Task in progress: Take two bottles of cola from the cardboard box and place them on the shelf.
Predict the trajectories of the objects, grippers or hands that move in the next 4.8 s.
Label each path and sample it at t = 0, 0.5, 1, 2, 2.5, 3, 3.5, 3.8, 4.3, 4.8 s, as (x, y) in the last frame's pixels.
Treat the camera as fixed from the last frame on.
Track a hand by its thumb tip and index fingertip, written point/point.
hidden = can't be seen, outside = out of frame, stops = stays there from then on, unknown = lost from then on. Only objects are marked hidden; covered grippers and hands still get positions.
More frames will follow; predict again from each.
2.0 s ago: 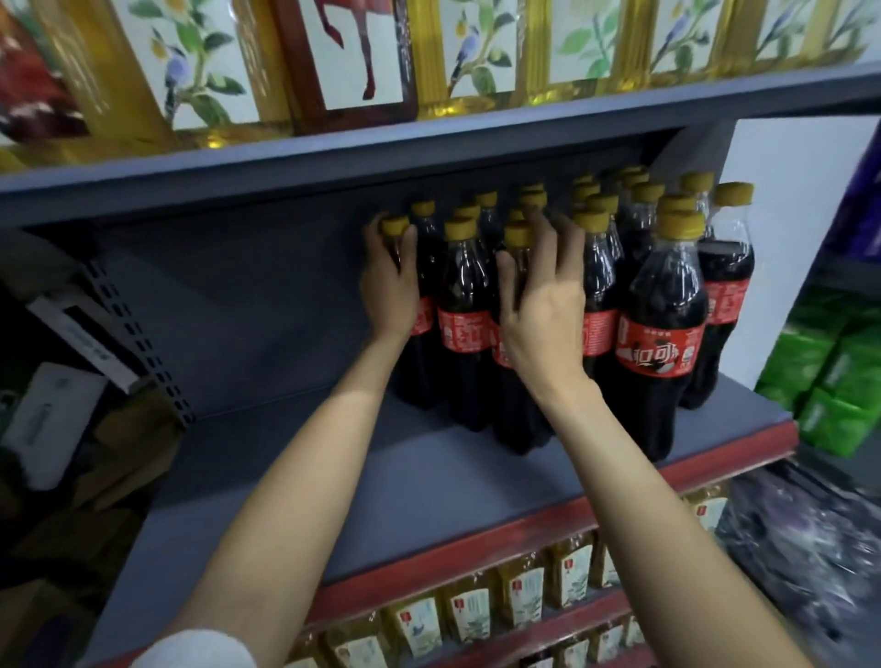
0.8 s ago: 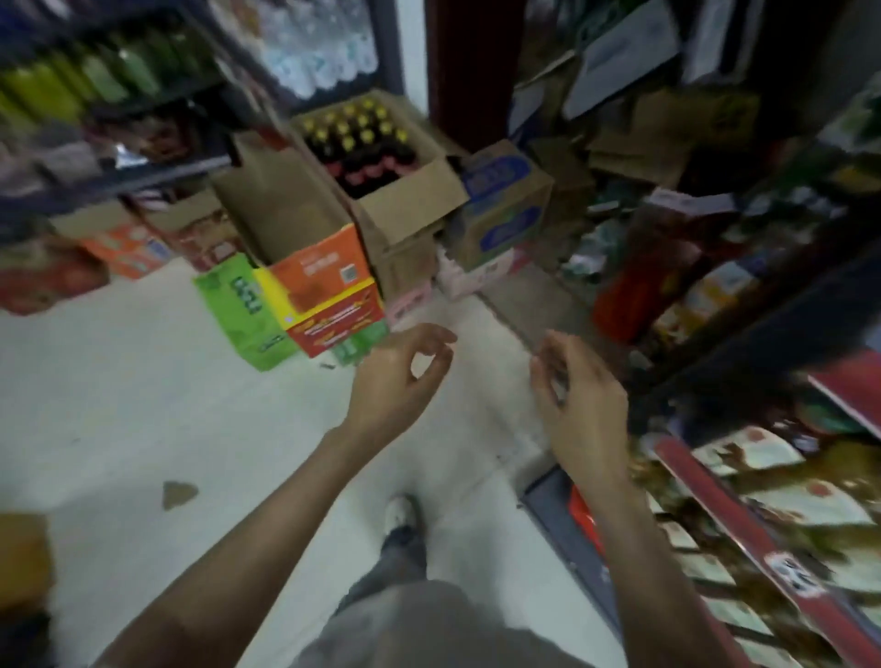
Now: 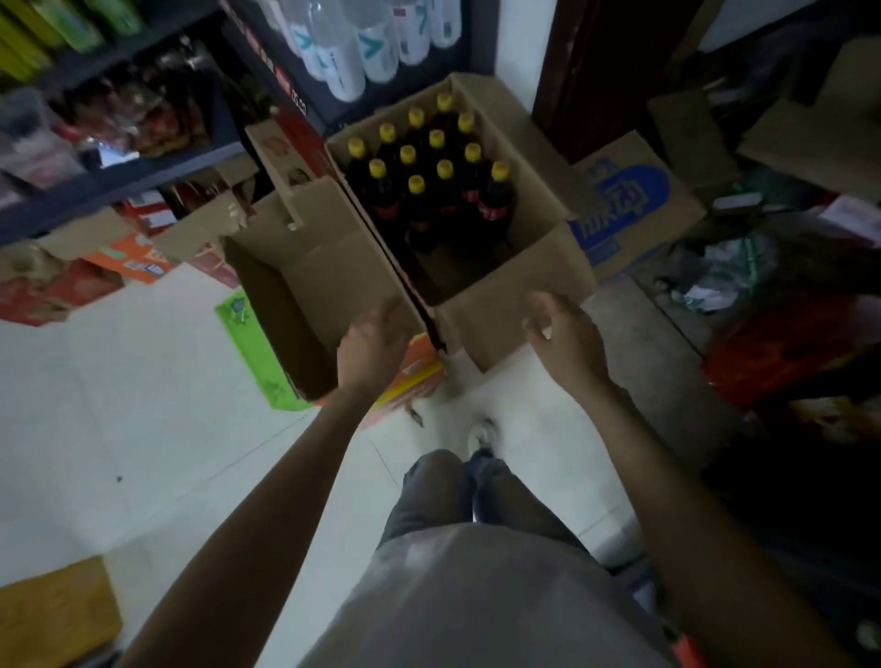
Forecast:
cola bottle with yellow cap: (420, 218) (420, 218) (422, 211) (482, 175) outside hidden hidden hidden hidden hidden
cola bottle with yellow cap: (494, 207) (494, 207) (483, 208) (566, 236) outside hidden hidden hidden hidden hidden
left hand: (405, 324)/(397, 299) (428, 208)/(399, 179) (431, 220)/(413, 186) (492, 199)/(501, 142) outside unknown
right hand: (528, 320)/(532, 293) (484, 208)/(510, 176) (468, 208)/(498, 187) (542, 239)/(633, 227) outside unknown

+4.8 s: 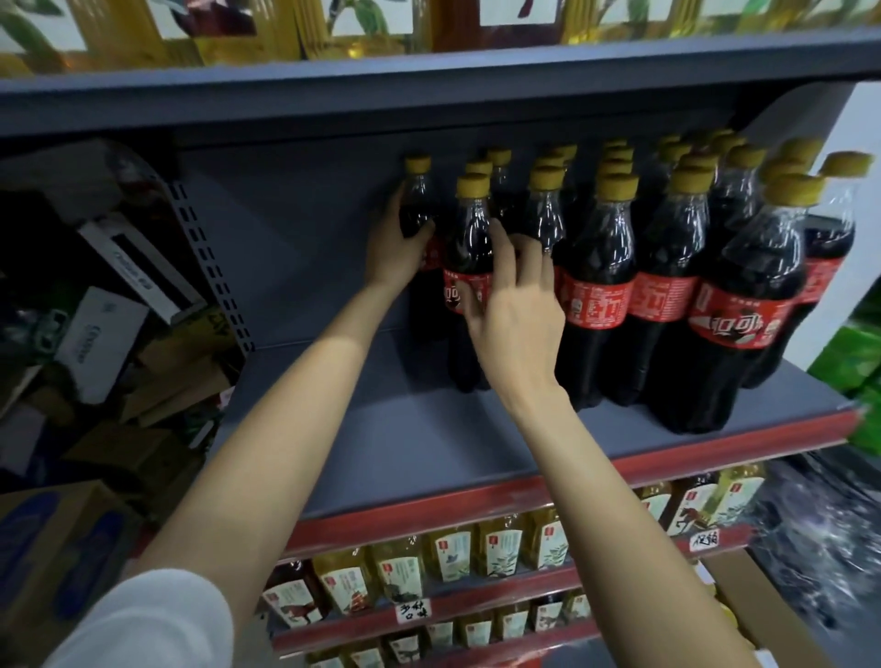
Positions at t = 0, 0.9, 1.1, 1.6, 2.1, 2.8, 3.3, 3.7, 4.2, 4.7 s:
left hand: (429, 224)/(402, 181) outside outside outside outside outside outside outside outside outside
right hand: (468, 285)/(498, 227) outside outside outside outside outside outside outside outside outside

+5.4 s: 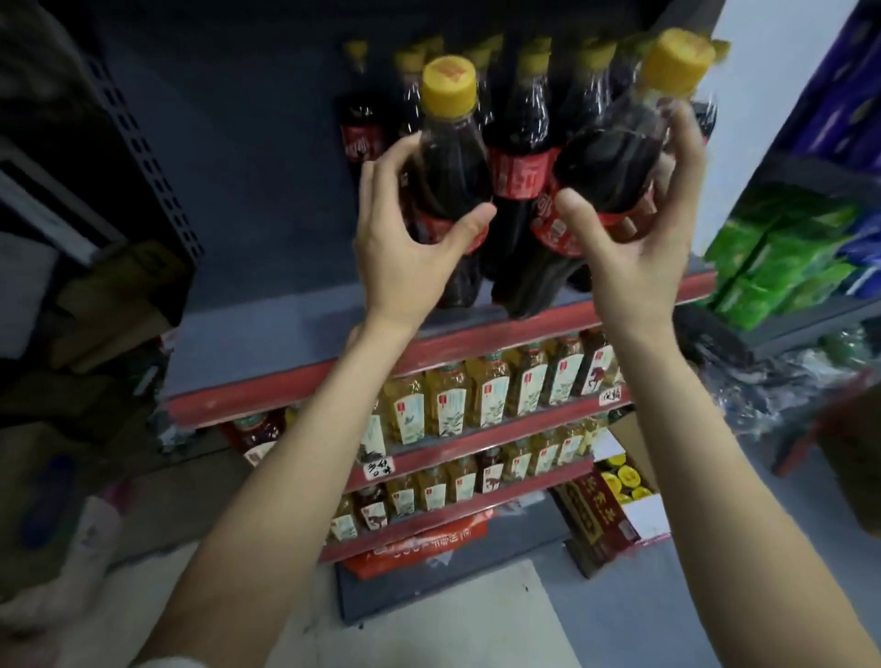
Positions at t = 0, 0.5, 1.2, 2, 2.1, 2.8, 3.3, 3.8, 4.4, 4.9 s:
cola bottle with yellow cap: (452, 200) (463, 186) stops
cola bottle with yellow cap: (592, 193) (568, 186) stops
left hand: (483, 202)/(421, 153) (495, 160)/(435, 132) (474, 180)/(435, 145) outside outside outside outside outside outside outside
right hand: (565, 189)/(661, 119) (551, 156)/(605, 100) (566, 172)/(585, 138) outside outside outside outside outside outside outside

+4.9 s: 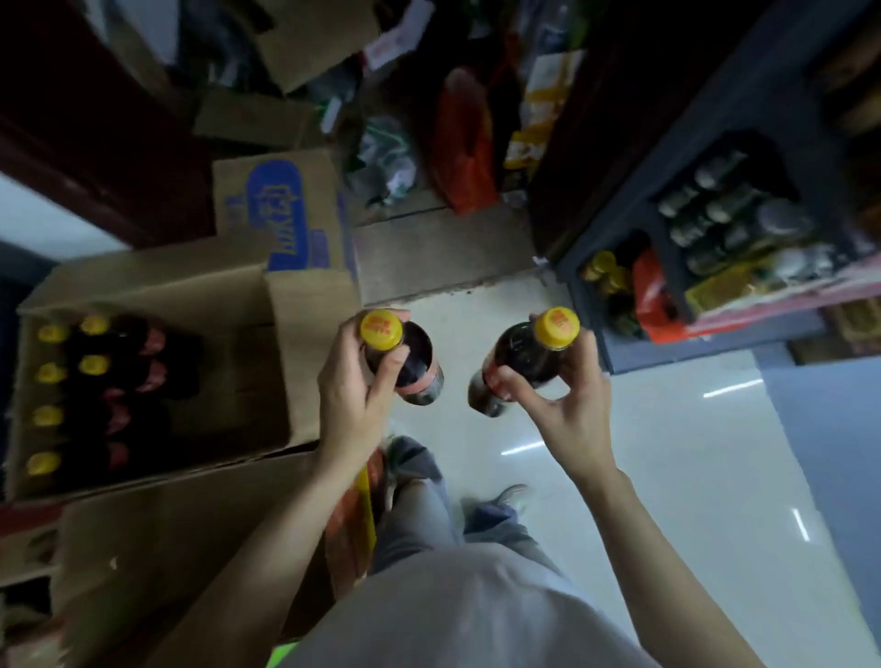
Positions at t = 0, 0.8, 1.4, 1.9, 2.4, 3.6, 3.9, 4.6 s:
cola bottle with yellow cap: (406, 361) outside outside outside outside hidden hidden hidden
cola bottle with yellow cap: (516, 365) outside outside hidden outside hidden hidden hidden
left hand: (401, 337)/(393, 315) outside unknown
right hand: (500, 370)/(536, 331) outside outside unknown

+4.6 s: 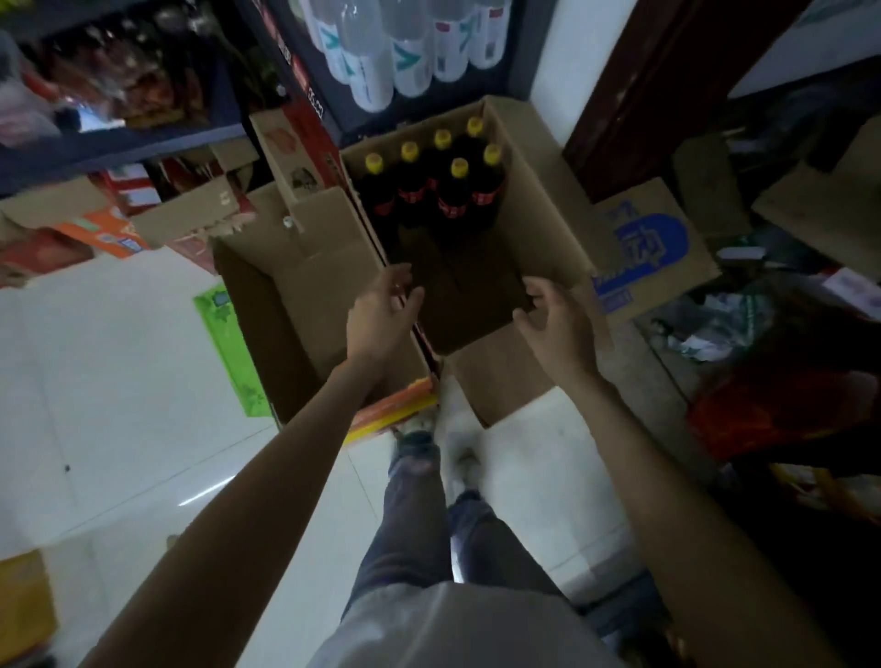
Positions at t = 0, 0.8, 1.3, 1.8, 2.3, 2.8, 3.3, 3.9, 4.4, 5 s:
cola bottle with yellow cap: (454, 201) (455, 196) (441, 182) (472, 209) (636, 512) outside hidden hidden hidden hidden
cola bottle with yellow cap: (485, 189) (485, 181) (488, 183) (558, 264) (643, 647) outside hidden hidden hidden hidden
left hand: (418, 288)/(407, 267) (467, 206)/(442, 175) (459, 197)/(435, 160) (483, 248)/(470, 169) (627, 551)/(680, 483) outside unknown
right hand: (515, 310)/(522, 278) (477, 198)/(500, 168) (469, 195)/(503, 171) (530, 272)/(596, 252) (627, 614)/(693, 637) outside unknown

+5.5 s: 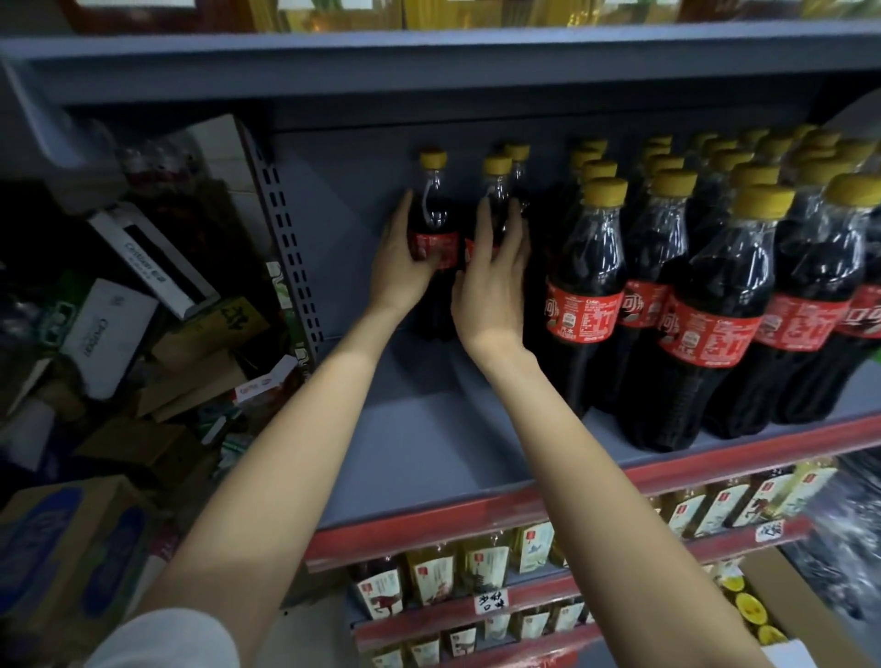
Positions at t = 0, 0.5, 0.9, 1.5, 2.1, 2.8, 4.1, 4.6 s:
cola bottle with yellow cap: (434, 248) (437, 301) hidden hidden hidden hidden hidden hidden
cola bottle with yellow cap: (490, 255) (499, 306) hidden hidden hidden hidden hidden hidden
left hand: (437, 252)/(407, 197) (257, 490)/(268, 461) outside outside outside outside outside outside
right hand: (481, 276)/(489, 205) (397, 427)/(399, 415) outside outside outside outside outside outside

